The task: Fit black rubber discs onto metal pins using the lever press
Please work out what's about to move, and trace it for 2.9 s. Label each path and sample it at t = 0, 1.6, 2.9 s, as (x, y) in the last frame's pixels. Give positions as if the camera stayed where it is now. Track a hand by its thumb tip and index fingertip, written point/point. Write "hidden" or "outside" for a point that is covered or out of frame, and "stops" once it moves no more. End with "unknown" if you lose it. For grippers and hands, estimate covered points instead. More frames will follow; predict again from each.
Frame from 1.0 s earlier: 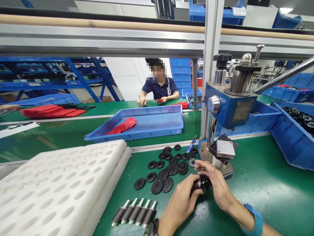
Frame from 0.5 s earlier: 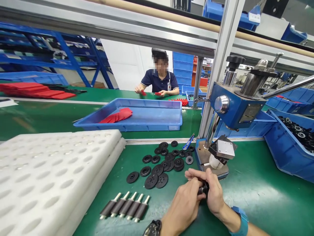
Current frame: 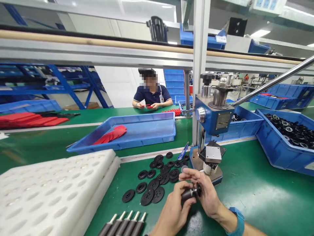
metal pin with black sleeve and fitted disc: (191, 193) (213, 145) (211, 145)
steel press lever with red knob: (277, 80) (277, 80) (279, 134)
left hand: (189, 197)/(189, 189) (222, 144)/(219, 144) (221, 144)/(219, 145)
right hand: (202, 172)/(185, 172) (220, 187)/(209, 189) outside

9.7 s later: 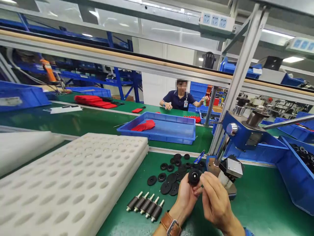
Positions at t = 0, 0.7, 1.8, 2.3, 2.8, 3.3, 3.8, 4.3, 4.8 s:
metal pin with black sleeve and fitted disc: (194, 178) (198, 180) (202, 181) (284, 161) hidden hidden hidden hidden hidden
metal pin with black sleeve: (158, 211) (158, 211) (158, 211) (158, 211) (158, 211) (158, 211) (159, 205) (160, 199) (194, 182)
flat black rubber disc: hidden hidden hidden hidden hidden hidden hidden (187, 184) (202, 176)
left hand: (196, 173)/(194, 178) (198, 172)/(195, 180) (201, 173)/(201, 176) (199, 169)/(200, 173) (183, 167)/(184, 167) (156, 164)/(159, 164) (157, 214)/(164, 209) (164, 199)/(169, 196) (198, 179)/(197, 178)
right hand: (208, 194)/(200, 180) (207, 192)/(203, 179) (204, 190)/(210, 170) (292, 157)/(287, 157) unknown

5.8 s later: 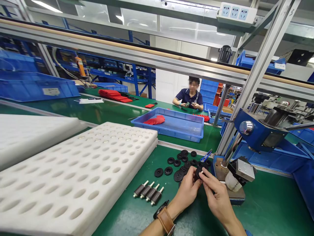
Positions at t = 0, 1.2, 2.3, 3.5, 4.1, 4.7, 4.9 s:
metal pin with black sleeve: (196, 175) (183, 165) (186, 167) (194, 176) (195, 181) stops
flat black rubber disc: (200, 173) (186, 161) (189, 163) (198, 173) (201, 179) stops
left hand: (202, 178)/(200, 177) (191, 162)/(188, 163) (194, 164)/(190, 163) (198, 179)/(201, 174) (199, 183)/(202, 177) stops
right hand: (205, 183)/(198, 174) (196, 185)/(193, 177) (195, 184)/(195, 176) (203, 180)/(204, 170) (200, 184)/(203, 175) (203, 185)/(201, 174) (203, 184)/(202, 175)

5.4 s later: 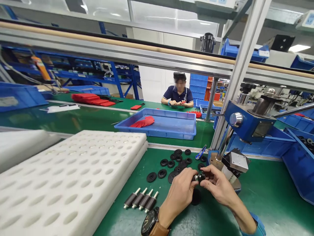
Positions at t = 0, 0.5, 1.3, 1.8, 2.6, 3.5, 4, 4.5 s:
metal pin with black sleeve: (195, 178) (196, 181) (196, 180) (194, 184) (202, 188) (203, 186) (207, 151) (239, 149)
flat black rubber disc: (200, 177) (201, 179) (200, 179) (197, 181) (208, 188) (212, 185) (216, 155) hidden
black rubber ring disc: (203, 177) (204, 179) (202, 179) (199, 182) (212, 188) (214, 184) (218, 155) hidden
left hand: (195, 179)/(198, 177) (194, 182)/(200, 181) (195, 182)/(201, 181) (198, 184)/(204, 178) (203, 191)/(205, 186) (207, 187)/(206, 185) (217, 154)/(210, 150) (247, 149)/(241, 150)
right hand: (200, 182)/(200, 174) (201, 185)/(202, 179) (200, 185)/(200, 177) (197, 189)/(196, 178) (215, 168)/(199, 170) (218, 162)/(199, 165) (211, 181)/(203, 196) (223, 195)/(214, 201)

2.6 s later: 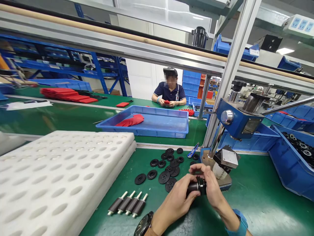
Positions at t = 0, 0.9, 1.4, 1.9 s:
metal pin with black sleeve: (194, 187) (195, 185) (199, 150) (230, 147)
flat black rubber disc: (200, 186) (204, 183) (208, 153) hidden
black rubber ring disc: (204, 186) (206, 183) (210, 154) hidden
left hand: (195, 190)/(197, 185) (198, 186)/(198, 184) (208, 152)/(202, 149) (237, 147)/(232, 147)
right hand: (207, 166)/(191, 170) (210, 160)/(191, 164) (202, 179)/(194, 195) (214, 193)/(205, 199)

